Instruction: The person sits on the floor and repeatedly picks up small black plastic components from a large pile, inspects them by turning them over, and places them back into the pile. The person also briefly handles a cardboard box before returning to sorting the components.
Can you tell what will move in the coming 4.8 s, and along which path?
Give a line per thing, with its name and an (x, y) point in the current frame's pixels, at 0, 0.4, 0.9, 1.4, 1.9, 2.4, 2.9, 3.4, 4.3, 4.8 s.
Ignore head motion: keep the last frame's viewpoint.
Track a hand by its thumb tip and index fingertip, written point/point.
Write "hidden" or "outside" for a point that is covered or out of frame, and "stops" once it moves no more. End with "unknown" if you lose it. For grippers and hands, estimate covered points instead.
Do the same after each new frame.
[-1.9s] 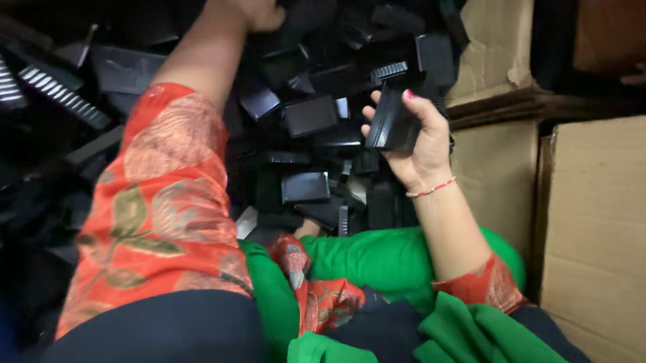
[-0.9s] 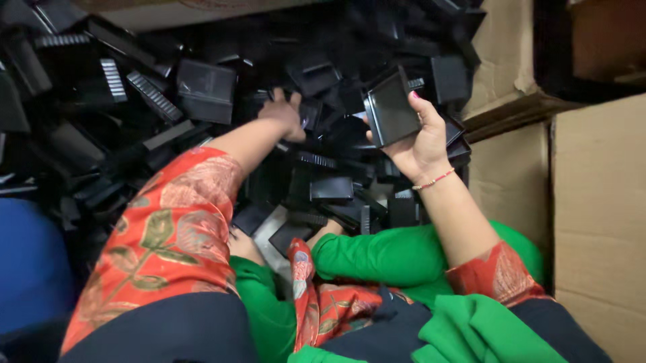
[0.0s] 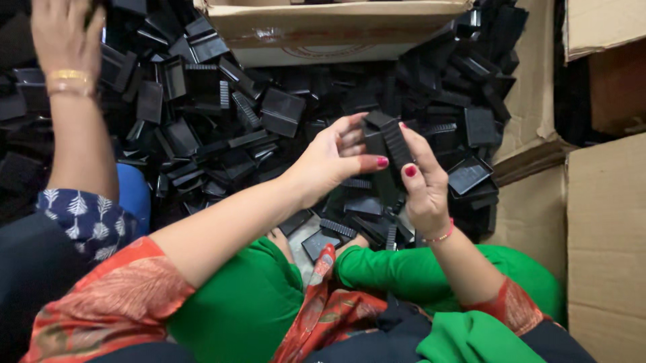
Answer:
black plastic case half: (397, 146) (394, 153) (380, 165) hidden hidden hidden hidden hidden hidden hidden
black plastic case half: (374, 144) (378, 148) (362, 179) hidden hidden hidden hidden hidden hidden hidden
black plastic case half: hidden hidden hidden hidden hidden hidden (319, 105) (317, 119) (335, 122) (343, 138)
black plastic case half: hidden hidden hidden hidden hidden hidden hidden (364, 103) (355, 140) (356, 127)
left hand: (379, 164)/(373, 115) (380, 152)/(376, 115) (372, 169)/(348, 146) (299, 90)/(329, 79) (296, 94)/(326, 86) (348, 107)/(351, 94) (334, 97)/(300, 73) (329, 103)/(308, 93) (348, 126)/(336, 87) (309, 90)/(318, 88)
right hand: (406, 167)/(400, 129) (388, 178)/(400, 127) (375, 194)/(383, 150) unknown

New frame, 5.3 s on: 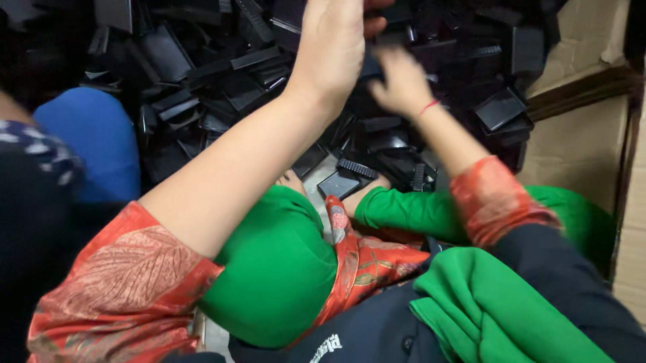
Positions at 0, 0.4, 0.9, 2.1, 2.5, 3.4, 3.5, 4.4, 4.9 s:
black plastic case half: hidden (399, 47) (371, 53) (352, 58) (372, 59) (389, 33) (372, 47) hidden hidden
black plastic case half: hidden hidden hidden (398, 42) (399, 54) (406, 25) (400, 47) hidden hidden
left hand: outside (398, 10)/(391, 5) (385, 13)/outside (365, 40)/(331, 10) (381, 37)/(368, 17) (404, 43)/outside (407, 46)/outside (404, 0)/(391, 4) (385, 42)/outside
right hand: (370, 79)/(372, 43) (414, 41)/(420, 14) (457, 15)/(470, 0) (419, 12)/(422, 0) (419, 5)/(407, 5) (418, 53)/outside (385, 91)/(402, 8) (432, 28)/(439, 9) (379, 57)/(384, 57)

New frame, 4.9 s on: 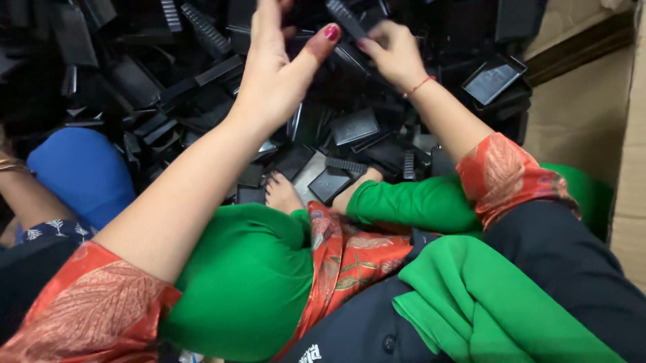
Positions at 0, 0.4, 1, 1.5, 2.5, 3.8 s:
black ribbed plastic case half: (348, 20) (291, 31) (291, 57) (300, 64) (314, 66) (322, 12)
left hand: (335, 35)/outside (307, 32)/outside (269, 14)/(282, 9) (280, 23)/(294, 30) (300, 33)/(309, 47) (359, 60)/outside
right hand: (355, 41)/(361, 40) (359, 29)/(351, 21) (346, 51)/(349, 10) (340, 125)/(327, 93) unknown

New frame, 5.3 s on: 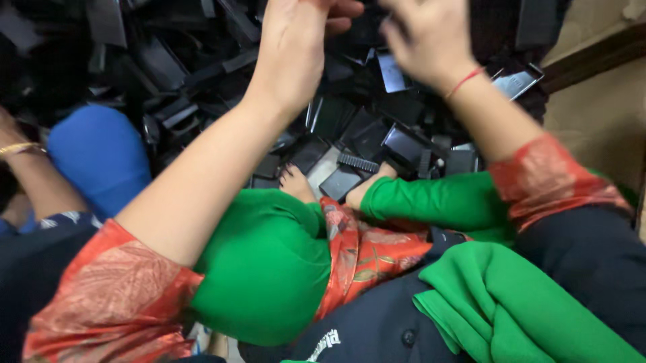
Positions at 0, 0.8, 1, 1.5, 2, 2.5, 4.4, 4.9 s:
black ribbed plastic case half: hidden (353, 56) (338, 38) (322, 17) (381, 13) (376, 6) hidden hidden
left hand: outside (332, 14)/(370, 42) outside/(353, 22) outside (402, 33)/outside (385, 34)/outside outside (366, 38)/(366, 18)
right hand: (393, 40)/(391, 8) (382, 75)/(385, 65) (358, 61)/(368, 24) (366, 61)/(358, 47) (400, 16)/outside (419, 24)/outside (417, 4)/outside (377, 89)/(374, 48)

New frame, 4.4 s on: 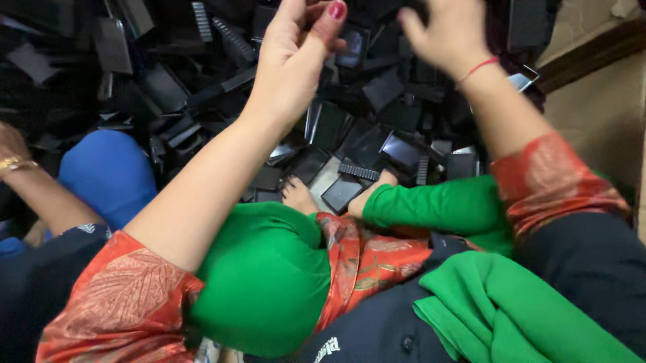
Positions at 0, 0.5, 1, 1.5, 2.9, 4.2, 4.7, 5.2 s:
black plastic case half: hidden hidden hidden (343, 65) (374, 48) hidden hidden hidden
left hand: (339, 11)/outside (355, 55)/(354, 37) (364, 33)/(358, 17) (347, 35)/(346, 31) (393, 36)/outside outside (354, 23)/outside outside
right hand: (406, 18)/(419, 10) (374, 99)/(369, 61) unknown

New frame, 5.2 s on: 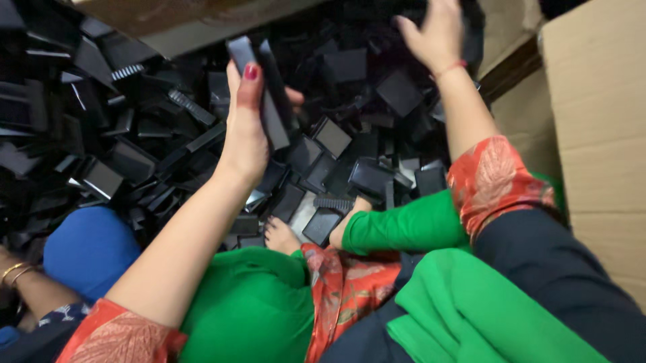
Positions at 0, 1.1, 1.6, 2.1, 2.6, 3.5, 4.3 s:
black plastic case half: (262, 93) (273, 80) (264, 92) (269, 132) hidden hidden hidden
black ribbed plastic case half: hidden (289, 64) (277, 75) (280, 121) hidden hidden hidden
black plastic case half: hidden hidden hidden hidden hidden (256, 106) (290, 102)
left hand: (251, 70)/(252, 46) (281, 81)/(238, 28) (273, 85)/(242, 37) (169, 125)/(197, 56) (206, 58)/(222, 38) (218, 74)/(251, 67) (288, 104)/(264, 64)

